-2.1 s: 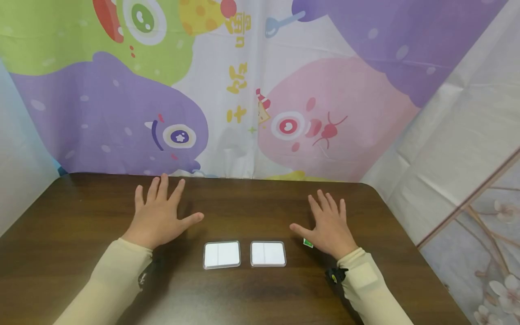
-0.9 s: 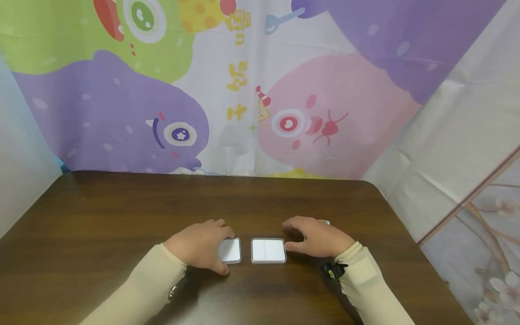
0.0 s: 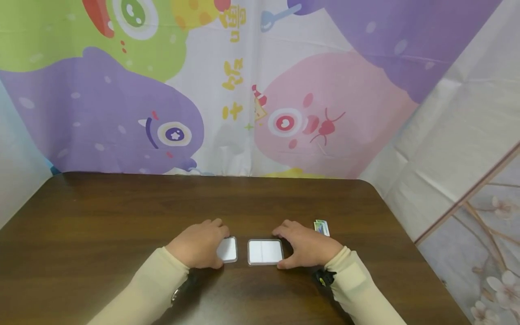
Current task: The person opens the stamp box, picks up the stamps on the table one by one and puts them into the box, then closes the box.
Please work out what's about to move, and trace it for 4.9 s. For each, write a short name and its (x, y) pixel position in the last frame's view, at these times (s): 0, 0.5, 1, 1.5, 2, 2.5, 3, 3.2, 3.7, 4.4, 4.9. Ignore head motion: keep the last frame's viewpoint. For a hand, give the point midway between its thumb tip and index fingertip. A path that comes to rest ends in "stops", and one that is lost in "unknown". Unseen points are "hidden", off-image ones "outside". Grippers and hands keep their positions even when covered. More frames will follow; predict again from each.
white stamp box base: (221, 251) (217, 238) (212, 227) stops
clear plastic box lid: (221, 249) (217, 237) (212, 226) stops
white stamp box base: (265, 253) (265, 253) (265, 253) (265, 253) (263, 255) (252, 262) stops
clear plastic box lid: (265, 251) (265, 251) (265, 251) (265, 252) (263, 254) (252, 260) stops
left hand: (222, 246) (220, 233) (217, 218) (240, 250) (241, 252) (241, 259) stops
right hand: (272, 245) (272, 246) (271, 246) (272, 248) (270, 251) (261, 258) stops

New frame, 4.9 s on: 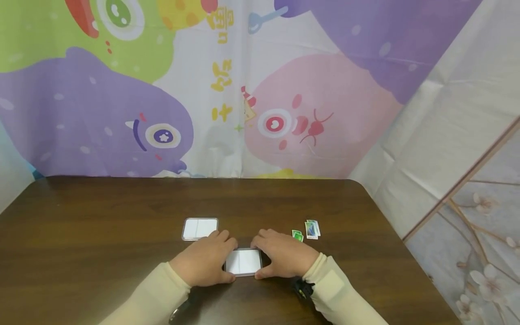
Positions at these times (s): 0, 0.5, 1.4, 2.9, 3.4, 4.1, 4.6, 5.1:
clear plastic box lid: (243, 261) (244, 259) (257, 239) (277, 205) (305, 190) (322, 205) (325, 208) (325, 209)
right hand: (252, 259) (252, 254) (265, 238) (284, 207) (307, 195) (324, 207) (325, 214) (325, 206)

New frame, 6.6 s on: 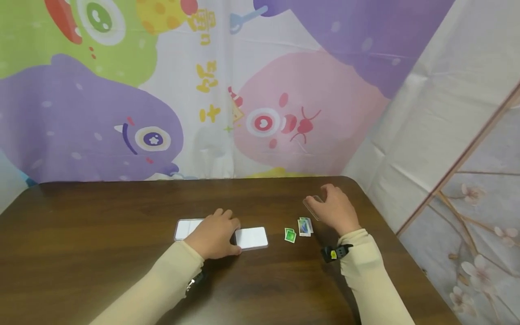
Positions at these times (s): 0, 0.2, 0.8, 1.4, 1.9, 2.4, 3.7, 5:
white stamp box base: (190, 229) (190, 229) (190, 229) (190, 229) (191, 230) (193, 240) (228, 261) (237, 265)
clear plastic box lid: (190, 228) (190, 228) (190, 228) (190, 228) (191, 229) (193, 238) (229, 259) (238, 263)
white stamp box base: (251, 238) (251, 234) (250, 227) stops
left hand: (238, 237) (238, 233) (238, 225) (199, 223) (188, 230) (187, 241) (220, 260) (225, 264)
right hand: (309, 192) (308, 193) (320, 205) (323, 208) (320, 201) (319, 195) (237, 242) (243, 260)

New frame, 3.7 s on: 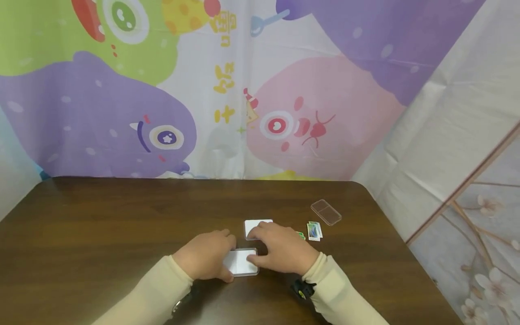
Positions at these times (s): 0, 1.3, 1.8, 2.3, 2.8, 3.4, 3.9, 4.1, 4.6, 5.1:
white stamp box base: (241, 263) (249, 267) (250, 267) (251, 268) (250, 269) (254, 269) stops
clear plastic box lid: (241, 261) (250, 264) (262, 249) (270, 211) (285, 200) (284, 202) (280, 206) stops
left hand: (230, 261) (236, 265) (232, 266) (235, 266) (236, 265) stops
right hand: (248, 243) (253, 262) (264, 245) (273, 211) (287, 209) (285, 206) (280, 208) (280, 210) (281, 206) (294, 212)

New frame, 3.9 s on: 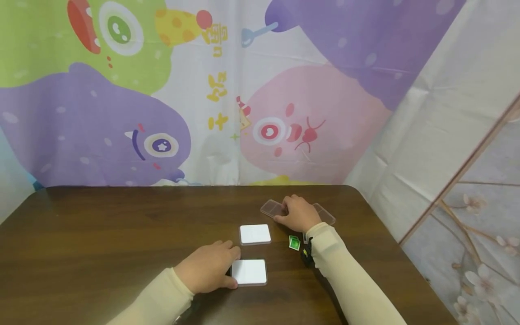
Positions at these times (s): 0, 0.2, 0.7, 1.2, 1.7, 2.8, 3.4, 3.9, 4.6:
right hand: (275, 212) (274, 214) (276, 210) (288, 215) (299, 227) (306, 234) stops

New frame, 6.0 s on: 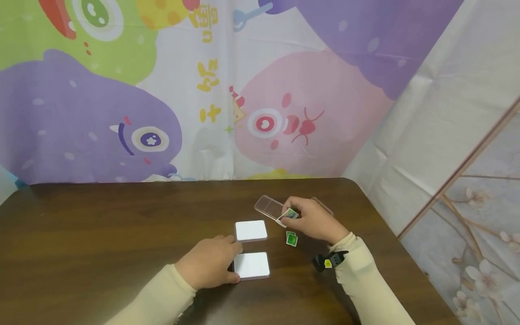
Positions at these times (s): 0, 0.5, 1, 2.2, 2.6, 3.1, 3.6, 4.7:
blue-green landscape stamp: (288, 217) (274, 233) (261, 259) (261, 256) (262, 260) stops
right hand: (280, 216) (266, 234) (257, 257) stops

